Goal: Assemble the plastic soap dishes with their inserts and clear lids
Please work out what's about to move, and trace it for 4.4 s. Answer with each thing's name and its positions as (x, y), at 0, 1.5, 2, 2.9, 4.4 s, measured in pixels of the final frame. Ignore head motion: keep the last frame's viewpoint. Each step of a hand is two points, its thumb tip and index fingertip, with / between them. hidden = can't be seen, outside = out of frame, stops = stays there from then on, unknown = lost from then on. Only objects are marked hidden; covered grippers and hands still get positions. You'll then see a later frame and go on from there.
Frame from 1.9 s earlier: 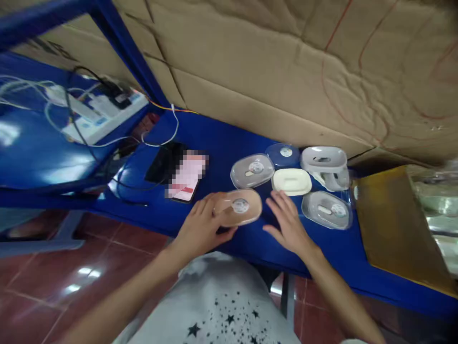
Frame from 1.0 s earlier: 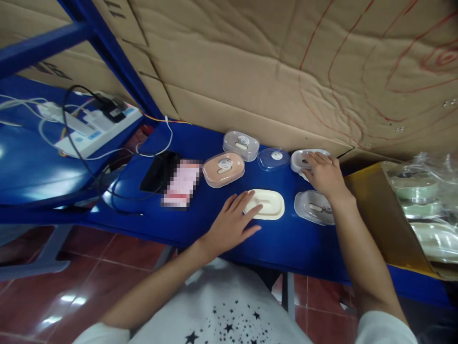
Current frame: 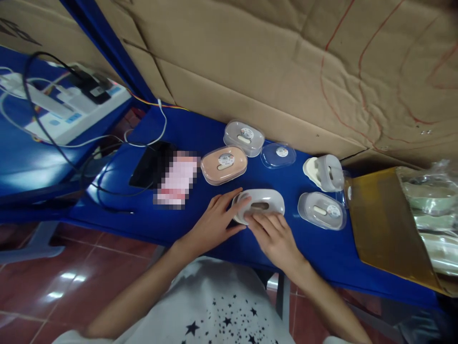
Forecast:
gray soap dish: (260, 205) (244, 210) (244, 211) (264, 182) (265, 162)
gray soap dish: (322, 211) (322, 211) (322, 211) (321, 213) (249, 190)
cream soap dish insert: (260, 209) (245, 210) hidden hidden hidden
cream soap dish insert: (311, 170) (311, 170) (311, 170) (311, 170) (297, 221)
clear lid with sticker: (278, 155) (269, 180) (248, 210) (266, 179) (268, 159)
clear lid with sticker: (327, 210) (327, 210) (327, 210) (324, 211) (253, 187)
clear lid with sticker: (348, 191) (348, 191) (348, 191) (348, 191) (337, 197)
left hand: (243, 222)/(251, 199) (232, 223)/(240, 206) (235, 226)/(234, 194) (254, 198)/(260, 177) (282, 248)/(290, 234)
right hand: (255, 230)/(239, 218) (268, 191)/(266, 169) (253, 232)/(249, 201) (308, 221)/(328, 202) (320, 213)/(326, 192)

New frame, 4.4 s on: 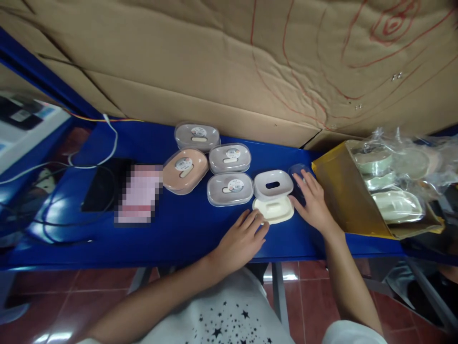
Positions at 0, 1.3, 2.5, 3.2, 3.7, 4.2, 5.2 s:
gray soap dish: (230, 189) (230, 189) (230, 189) (230, 189) (230, 189) (239, 204) (245, 209)
gray soap dish: (273, 184) (256, 217) (253, 223) (255, 223) (278, 192) (300, 166) (300, 166)
cream soap dish insert: (274, 209) (258, 218) hidden hidden hidden hidden hidden
clear lid with sticker: (184, 166) (184, 166) (184, 166) (184, 166) (184, 166) (184, 166) (228, 147)
clear lid with sticker: (231, 156) (231, 156) (231, 156) (231, 156) (231, 156) (231, 156) (261, 150)
clear lid with sticker: (233, 185) (233, 185) (233, 185) (233, 185) (233, 185) (239, 202) (291, 206)
clear lid with sticker: (301, 178) (301, 175) (258, 223) (261, 223) (283, 190) (305, 163) (305, 163)
left hand: (263, 238)/(268, 223) (242, 235)/(248, 221) (240, 238)/(246, 210) (247, 240)/(249, 208) (229, 227)/(234, 206) (227, 223)/(228, 201) (230, 164)/(227, 143)
right hand: (292, 197)/(293, 176) (278, 222)/(272, 205) (265, 243)/(258, 228) (268, 239)/(260, 225) (287, 210)/(286, 192) (244, 224)/(234, 202) (266, 152)/(261, 149)

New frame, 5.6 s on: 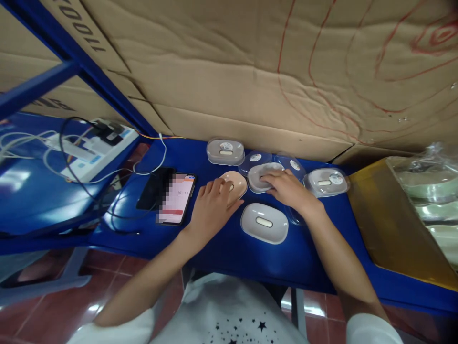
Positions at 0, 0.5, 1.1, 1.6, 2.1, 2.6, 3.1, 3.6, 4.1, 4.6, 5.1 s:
peach soap dish: (233, 185) (229, 177) (222, 181) stops
gray soap dish: (225, 152) (225, 152) (225, 152) (225, 152) (226, 152) (224, 153) (225, 154) (225, 154) (233, 152) (244, 152) (220, 136)
gray soap dish: (265, 178) (274, 175) (277, 167) stops
gray soap dish: (264, 223) (264, 223) (264, 219) (281, 194) stops
gray soap dish: (326, 183) (326, 183) (326, 183) (326, 183) (322, 184) (316, 189) (318, 185) (330, 177) (329, 179) (328, 180) (332, 180)
cream soap dish insert: (264, 223) (264, 223) (264, 223) (262, 233) stops
clear lid with sticker: (332, 180) (332, 180) (332, 180) (332, 180) (326, 181) (314, 169) stops
clear lid with sticker: (226, 147) (226, 147) (226, 147) (226, 147) (226, 147) (222, 146) (191, 149) (190, 151) stops
left hand: (240, 198)/(235, 184) (231, 190)/(231, 185) (237, 213)/(235, 200) (258, 252)/(262, 239) (223, 161)/(225, 144) (220, 155)/(221, 143) (192, 153)/(188, 145) (215, 160)/(217, 148) (238, 159)/(240, 157) (246, 152)/(247, 151) (219, 131)/(225, 126)
right hand: (269, 190)/(258, 183) (275, 181)/(268, 177) (267, 238)/(262, 229) (286, 213)/(279, 201) (325, 190)/(320, 176) (319, 196)/(316, 189) (326, 192)/(319, 182) (319, 189)/(315, 177) (315, 190)/(311, 178) (313, 191)/(310, 178) (318, 190)/(314, 179)

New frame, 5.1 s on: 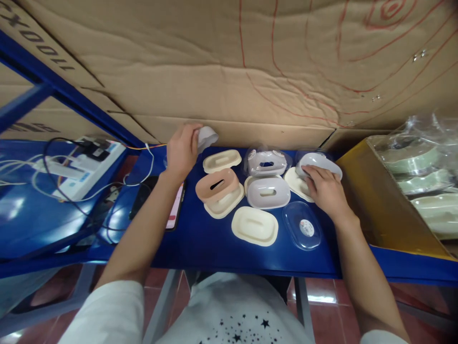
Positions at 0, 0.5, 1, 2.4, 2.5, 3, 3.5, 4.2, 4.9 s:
peach soap dish: (217, 184) (221, 183) (224, 188) (214, 186) (214, 186) (214, 186) (222, 204) (222, 219) (224, 220)
gray soap dish: (203, 139) (196, 156) stops
gray soap dish: (268, 192) (266, 193) (267, 181) (256, 184) stops
cream soap dish insert: (255, 226) (255, 226) (255, 226) (243, 225) (246, 226) (253, 221) (254, 215) stops
cream soap dish insert: (225, 200) (225, 200) (225, 200) (224, 205) (226, 205) (218, 213) (207, 223) (223, 219) (223, 220)
left hand: (199, 133)/(206, 128) (228, 185)/(230, 177) (230, 201)/(226, 183) (215, 211)/(216, 207) (223, 219)/(223, 213) (224, 226)/(216, 206) (215, 226)/(214, 214) (219, 234)/(215, 212) (218, 236)/(215, 216)
right hand: (306, 179)/(301, 168) (281, 197)/(275, 185) (278, 195)/(270, 184) (263, 245)/(240, 236) (264, 246)/(245, 235) (266, 239)/(261, 228) (242, 236)/(235, 218) (238, 236)/(222, 231) (238, 165)/(241, 156)

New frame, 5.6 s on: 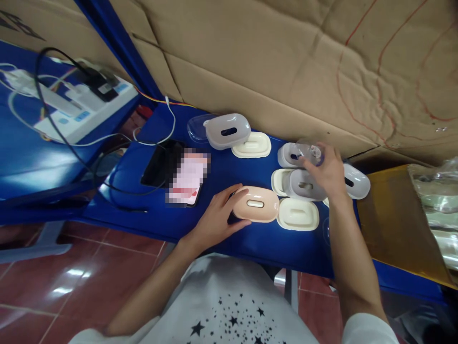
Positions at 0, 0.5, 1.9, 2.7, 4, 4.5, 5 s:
peach soap dish: (255, 204) (249, 212) (241, 178) stops
gray soap dish: (306, 185) (306, 185) (311, 186) (273, 221) (270, 222) stops
cream soap dish insert: (298, 214) (298, 214) (278, 221) (273, 220) hidden hidden hidden
clear lid with sticker: (309, 154) (252, 212) (236, 175) stops
clear lid with sticker: (313, 157) (313, 157) (313, 157) (313, 157) (271, 219) stops
left hand: (247, 219)/(248, 191) (243, 228)/(246, 195) (260, 234)/(268, 225) (255, 236)/(263, 216) (253, 239)/(255, 203) (252, 238)/(261, 207) (253, 237)/(260, 207)
right hand: (302, 156)/(316, 143) (252, 231)/(246, 209) (307, 203)/(302, 190) (296, 209)/(291, 190) (271, 243)/(266, 218) (270, 242)/(260, 220) (269, 240)/(260, 219)

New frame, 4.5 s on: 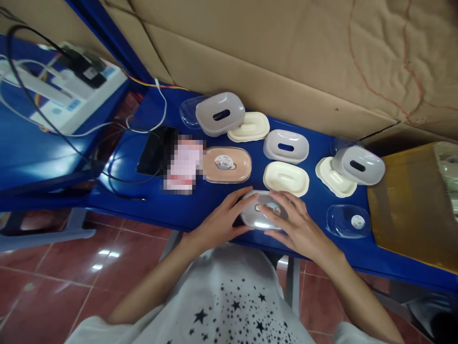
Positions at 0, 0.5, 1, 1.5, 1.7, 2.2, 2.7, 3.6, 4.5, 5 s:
gray soap dish: (286, 147) (286, 147) (286, 147) (286, 147) (285, 146) (287, 205) (276, 211) (280, 219) (298, 191) (300, 169)
gray soap dish: (261, 210) (262, 209) (259, 209) (264, 169) stops
cream soap dish insert: (286, 179) (286, 179) (296, 190) (302, 210) (288, 221) (285, 215) (279, 212) (284, 219) hidden hidden
cream soap dish insert: (336, 178) (336, 178) (336, 178) (336, 178) (336, 178) (336, 178) (336, 178) (336, 178) (336, 178) (339, 196)
clear lid with sticker: (266, 208) (266, 207) (261, 207) (267, 165) stops
clear lid with sticker: (348, 221) (348, 221) (348, 221) (348, 221) (348, 221) (348, 221) (348, 221) (312, 224) (303, 190) (304, 168)
left hand: (251, 225)/(258, 194) (251, 224)/(258, 194) (244, 220)/(246, 199) (276, 224)/(284, 218) (264, 228)/(270, 228) (268, 217)/(274, 200) (260, 223)/(269, 213) (264, 231)/(278, 204) (262, 220)/(272, 199) (281, 231)/(297, 218)
right hand: (269, 229)/(258, 208) (268, 227)/(257, 207) (297, 216)/(296, 199) (315, 200)/(310, 182) (294, 163)/(291, 152) (302, 230)/(295, 220) (290, 238)/(282, 227) (309, 239)/(315, 211) (296, 205)/(301, 182) (328, 214)/(327, 202)

